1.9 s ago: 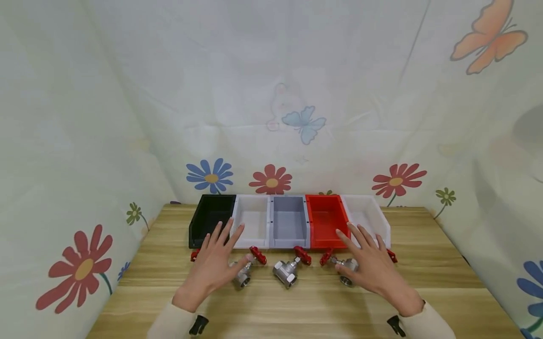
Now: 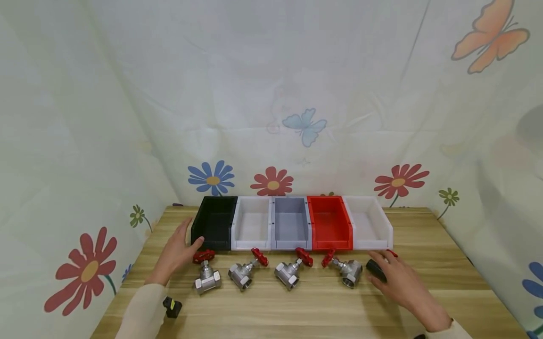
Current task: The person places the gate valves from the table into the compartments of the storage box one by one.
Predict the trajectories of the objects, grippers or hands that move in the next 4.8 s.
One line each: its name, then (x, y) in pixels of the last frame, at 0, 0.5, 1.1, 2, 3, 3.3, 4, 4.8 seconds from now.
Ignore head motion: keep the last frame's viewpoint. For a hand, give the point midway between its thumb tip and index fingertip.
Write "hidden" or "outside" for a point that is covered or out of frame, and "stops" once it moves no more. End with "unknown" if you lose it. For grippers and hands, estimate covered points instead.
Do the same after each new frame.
black gate valve with red handwheel: (377, 266) (378, 265) (377, 264) (376, 263) (380, 252) (380, 243) (378, 230) (371, 218)
right hand: (359, 262) (366, 265) (365, 264) (364, 264) (370, 254) (370, 247) (368, 235) (363, 225)

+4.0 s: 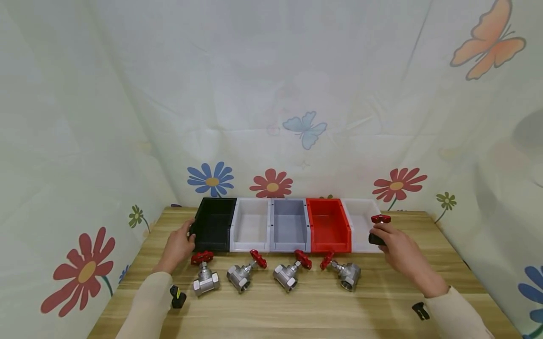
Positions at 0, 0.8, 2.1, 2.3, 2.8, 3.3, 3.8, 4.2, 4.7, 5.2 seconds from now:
black gate valve with red handwheel: (378, 234) (372, 223) (363, 223) (362, 223) stops
right hand: (366, 238) (362, 227) (353, 226) (352, 227) (350, 229) (350, 228) (351, 229) (351, 227) (351, 220) (350, 222)

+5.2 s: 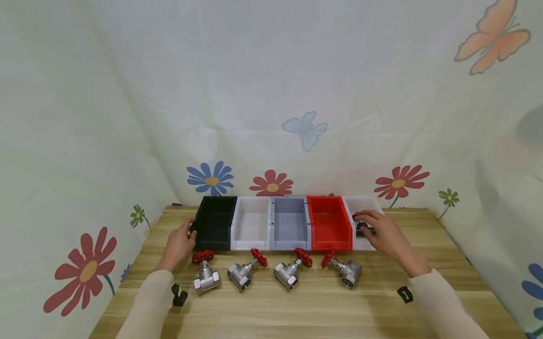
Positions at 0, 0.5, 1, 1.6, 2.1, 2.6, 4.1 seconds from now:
right hand: (350, 221) (344, 235) (341, 254) (335, 269) (336, 276) (334, 279) (334, 280)

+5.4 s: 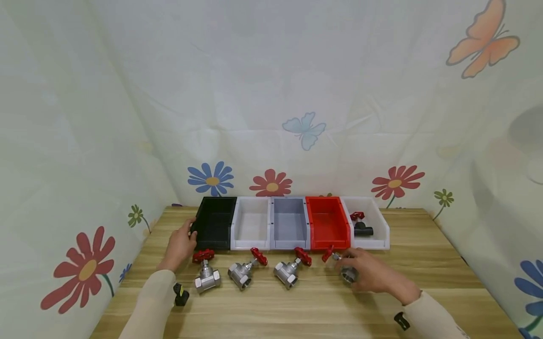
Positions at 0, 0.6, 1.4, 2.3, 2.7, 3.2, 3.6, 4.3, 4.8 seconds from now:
silver gate valve with red handwheel: (343, 265) (347, 256) (347, 237) (338, 220) (335, 216) (332, 210) (330, 213) (326, 216) (324, 218)
right hand: (337, 275) (338, 267) (336, 247) (328, 226) (324, 220) (321, 215) (320, 216) (316, 221) (315, 223)

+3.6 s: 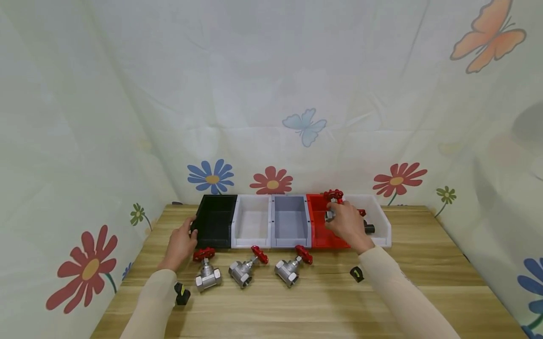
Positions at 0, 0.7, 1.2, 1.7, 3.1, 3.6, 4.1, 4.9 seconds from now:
silver gate valve with red handwheel: (331, 211) (326, 214) (325, 216) (322, 220) (321, 222) (322, 222) stops
right hand: (320, 215) (316, 219) (315, 221) (313, 223) (313, 223) (314, 220) (317, 221) (318, 225)

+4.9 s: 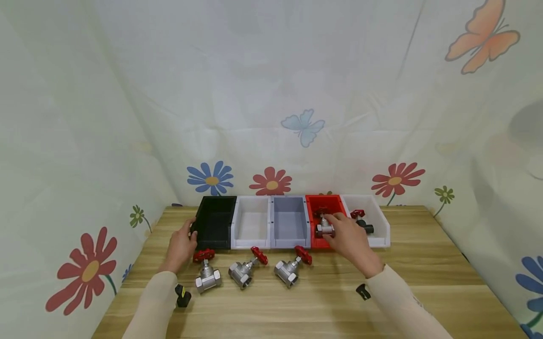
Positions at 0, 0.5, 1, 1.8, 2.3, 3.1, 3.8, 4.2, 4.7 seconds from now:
right hand: (317, 225) (323, 231) (318, 237) (298, 244) (288, 252) (279, 263) (277, 267) stops

